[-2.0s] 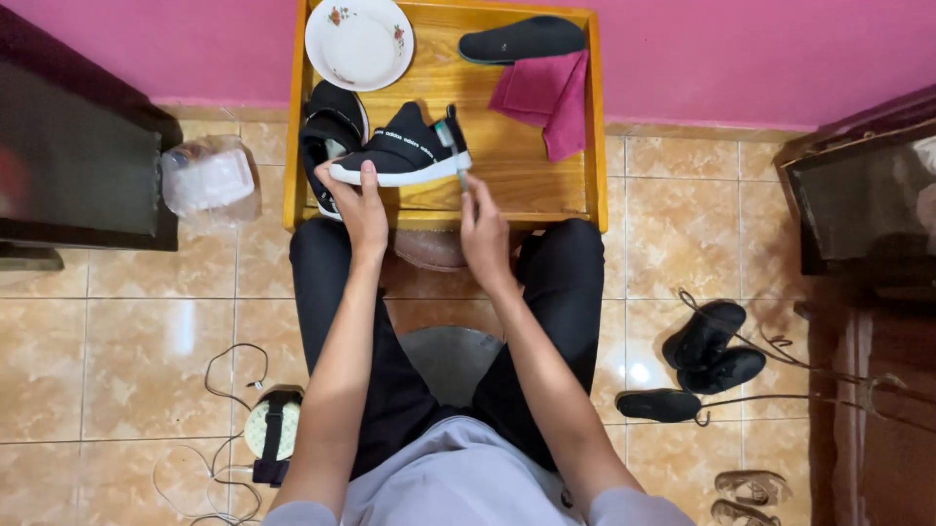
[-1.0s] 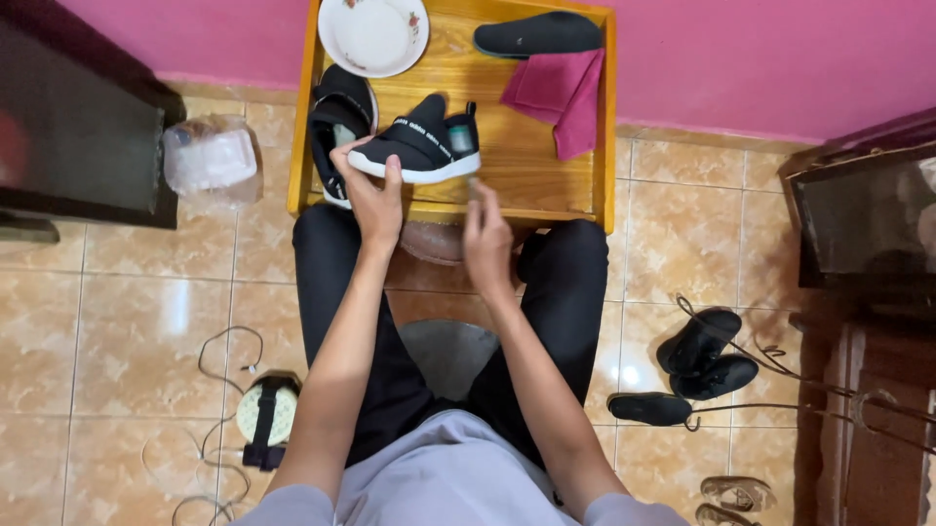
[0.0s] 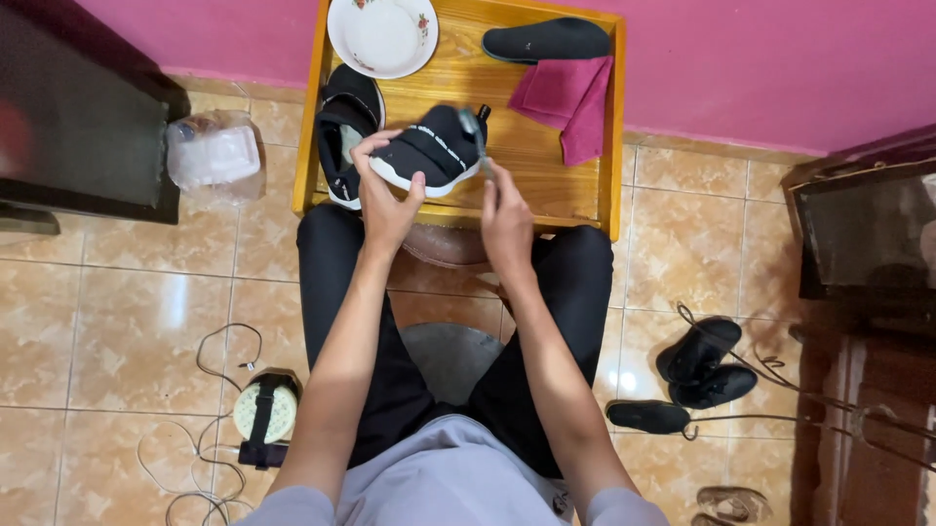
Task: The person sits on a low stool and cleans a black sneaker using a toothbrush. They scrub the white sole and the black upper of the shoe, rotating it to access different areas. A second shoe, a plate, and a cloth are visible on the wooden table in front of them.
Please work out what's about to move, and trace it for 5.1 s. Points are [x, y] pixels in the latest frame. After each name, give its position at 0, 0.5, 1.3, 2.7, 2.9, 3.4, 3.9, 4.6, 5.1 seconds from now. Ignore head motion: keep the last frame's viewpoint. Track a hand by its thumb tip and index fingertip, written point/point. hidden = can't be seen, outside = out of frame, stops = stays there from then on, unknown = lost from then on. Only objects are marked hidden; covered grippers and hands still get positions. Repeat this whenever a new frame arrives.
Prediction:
black sneaker with white sole: [431, 152] [433, 153] [441, 168] [437, 164] [446, 168] [442, 164] [420, 158] [434, 148] [430, 151]
toothbrush with green bristles: [481, 150] [455, 192] [459, 193] [476, 217] [454, 209] [470, 202] [458, 213] [506, 172] [476, 180]
left hand: [427, 171]/[388, 146] [432, 182]/[393, 147] [426, 203]/[409, 147] [436, 204]/[401, 158] [442, 212]/[412, 159] [441, 204]/[410, 158] [401, 179]/[371, 147] [375, 151]/[366, 151] [373, 153]/[363, 154]
right hand: [490, 182]/[485, 157] [468, 227]/[463, 200] [475, 229]/[466, 208] [500, 245]/[480, 220] [471, 229]/[459, 207] [481, 239]/[478, 205] [467, 254]/[462, 220] [509, 209]/[512, 175] [483, 225]/[483, 189]

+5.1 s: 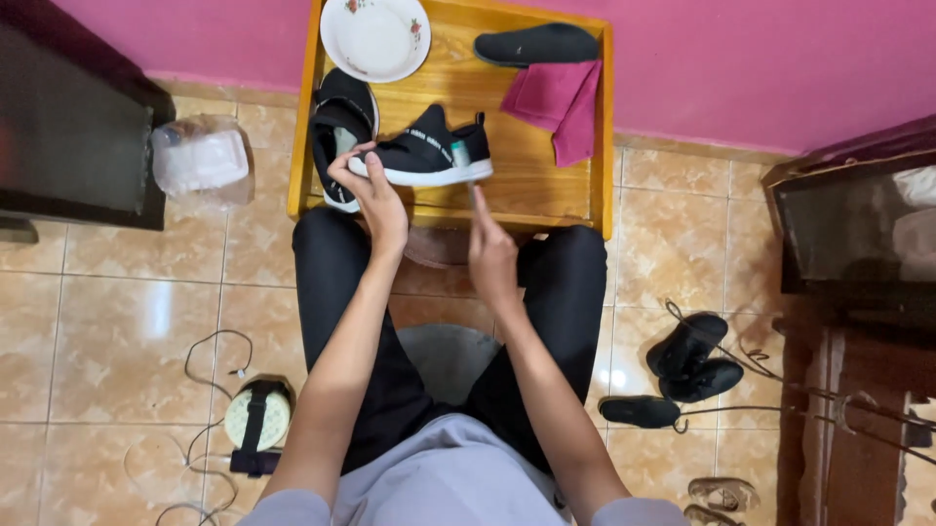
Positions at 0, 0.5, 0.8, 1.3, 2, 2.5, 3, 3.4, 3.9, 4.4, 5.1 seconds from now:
black sneaker with white sole: [424, 152] [427, 151] [430, 156] [430, 158] [429, 159] [429, 158] [428, 150] [426, 147] [431, 160] [446, 181] [450, 193]
toothbrush with green bristles: [469, 181] [478, 168] [501, 175] [462, 181] [436, 161] [479, 144] [503, 181] [476, 174] [458, 190] [433, 226] [431, 234]
left hand: [367, 154]/[357, 155] [366, 154]/[358, 154] [368, 157]/[359, 153] [374, 159]/[363, 152] [377, 162]/[366, 155] [379, 161]/[368, 150] [372, 152]/[365, 143] [370, 151]/[363, 150] [374, 163]/[368, 157] [392, 190]/[392, 160] [405, 211]/[407, 175]
right hand: [477, 226]/[476, 189] [483, 208]/[485, 176] [503, 201]/[505, 177] [463, 225]/[464, 184] [451, 199]/[438, 166] [495, 183]/[481, 148] [506, 216]/[506, 185] [480, 219]/[475, 177] [465, 227]/[466, 193] [445, 272]/[442, 232] [442, 278]/[437, 238]

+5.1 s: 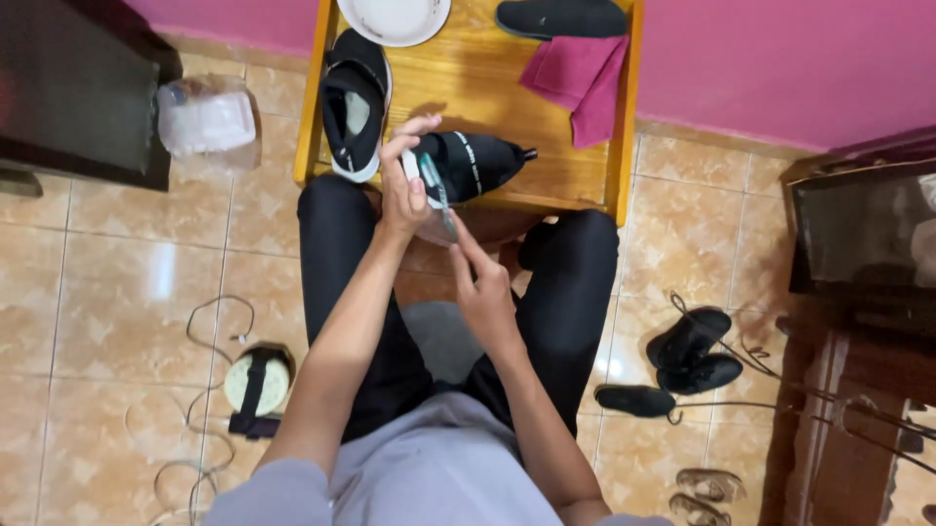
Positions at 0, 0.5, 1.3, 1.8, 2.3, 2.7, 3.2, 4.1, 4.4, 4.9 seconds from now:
black sneaker with white sole: [465, 165] [463, 164] [450, 149] [438, 134] [437, 107] [461, 119] [463, 123] [461, 126] stops
toothbrush with green bristles: [443, 206] [443, 191] [466, 198] [485, 181] [526, 146] [511, 138] [533, 139] [515, 148] [520, 150] [494, 144]
left hand: [417, 181]/[420, 143] [410, 181]/[414, 143] [402, 158]/[400, 128] [390, 134]/[369, 113] [344, 115]/[342, 105] [400, 120]/[389, 124] [400, 125]/[388, 124] [395, 127]/[382, 123] [395, 127]/[383, 122] [408, 129]/[395, 120]
right hand: [452, 252]/[449, 211] [452, 231]/[447, 190] [470, 250]/[476, 212] [480, 226]/[487, 187] [525, 196]/[530, 159] [508, 179]/[510, 142] [530, 177]/[535, 143] [517, 190]/[519, 154] [519, 197]/[526, 157] [490, 195]/[494, 157]

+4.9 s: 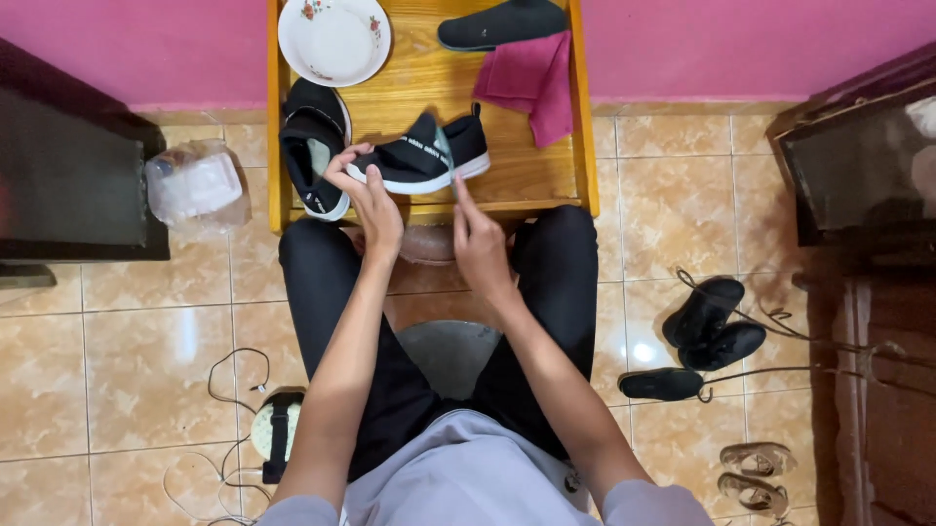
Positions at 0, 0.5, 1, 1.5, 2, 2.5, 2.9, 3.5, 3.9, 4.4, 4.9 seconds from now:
black sneaker with white sole: [421, 156] [418, 163] [415, 169] [420, 172] [425, 169] [425, 167] [428, 167] [426, 165] [444, 161] stops
toothbrush with green bristles: [450, 164] [440, 176] [442, 183] [414, 195] [419, 194] [427, 180] [469, 179] [488, 172] [433, 199] [424, 196] [446, 194]
left hand: [367, 164]/[354, 158] [367, 154]/[365, 167] [374, 158]/[378, 174] [376, 170]/[374, 178] [368, 171]/[367, 175] [372, 173]/[366, 178] [374, 167]/[369, 172] [418, 211]/[377, 153] [443, 206]/[397, 144] stops
right hand: [457, 213]/[453, 176] [461, 216]/[446, 185] [463, 221]/[445, 189] [439, 238]/[424, 204] [447, 232]/[429, 201] [442, 212]/[422, 182] [482, 221]/[474, 185] [491, 214]/[493, 176] [453, 250]/[440, 215] [447, 244]/[434, 207] [460, 236]/[451, 197]

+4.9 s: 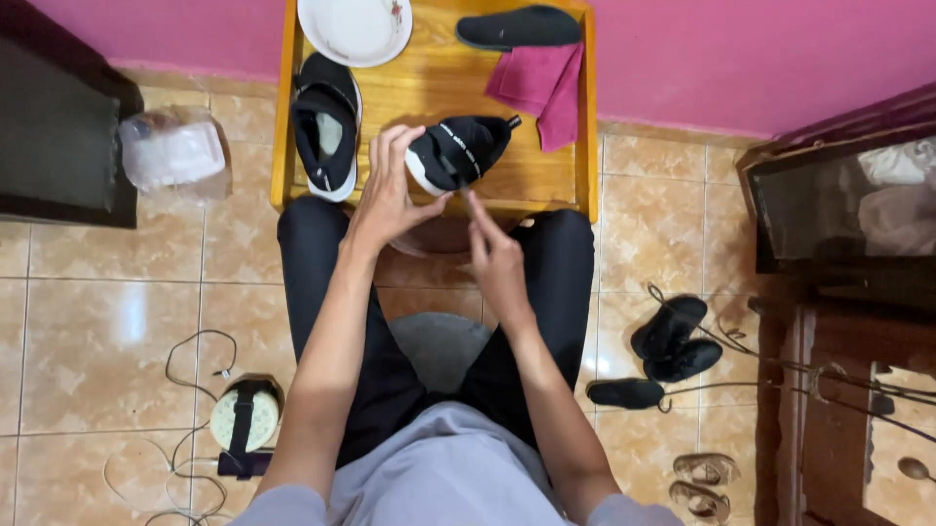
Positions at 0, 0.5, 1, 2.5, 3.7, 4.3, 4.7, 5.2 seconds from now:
black sneaker with white sole: [458, 153] [450, 142] [441, 138] [448, 152] [440, 140] [427, 124] [422, 125] [426, 132]
toothbrush with green bristles: [462, 183] [472, 181] [429, 192] [459, 197] [452, 190] [477, 152] [468, 148] [476, 152]
left hand: [451, 197]/[422, 126] [450, 186]/[409, 115] [443, 183]/[398, 127] [402, 162]/[401, 143] [392, 148]/[390, 135] [366, 127]/[365, 130] [391, 127]/[359, 132] [382, 133]/[364, 143]
right hand: [471, 226]/[466, 186] [483, 226]/[480, 188] [453, 231]/[442, 197] [472, 233]/[465, 203] [462, 235]/[460, 198] [489, 204]/[485, 166] [479, 194]/[477, 158] [486, 196]/[480, 160]

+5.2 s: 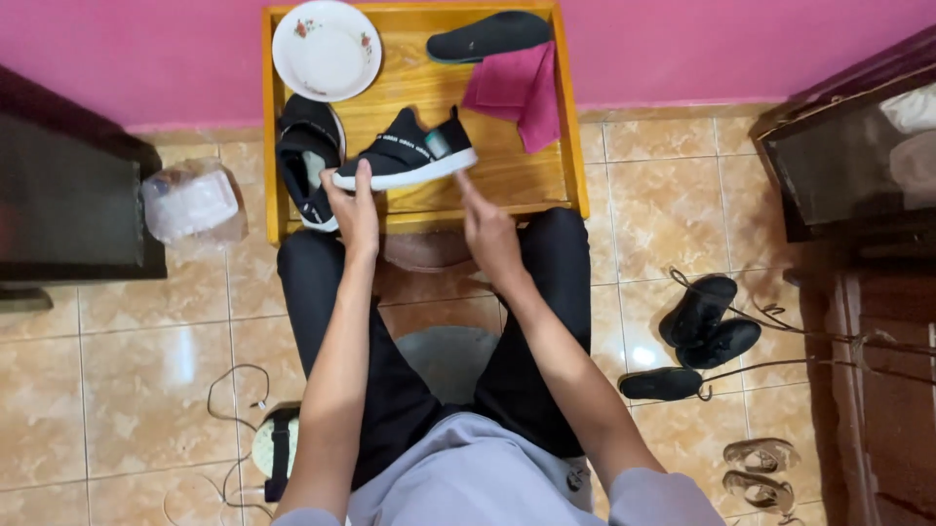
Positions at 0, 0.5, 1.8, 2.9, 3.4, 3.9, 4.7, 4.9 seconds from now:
toothbrush with green bristles: [453, 167] [463, 154] [455, 175] [443, 178] [464, 168] [442, 173] [420, 177] [455, 160]
right hand: [470, 207]/[458, 173] [472, 193]/[470, 164] [467, 217]/[461, 180] [455, 220]/[450, 184] [472, 205]/[469, 170] [467, 206]/[450, 181] [449, 212]/[429, 183] [476, 204]/[462, 169]

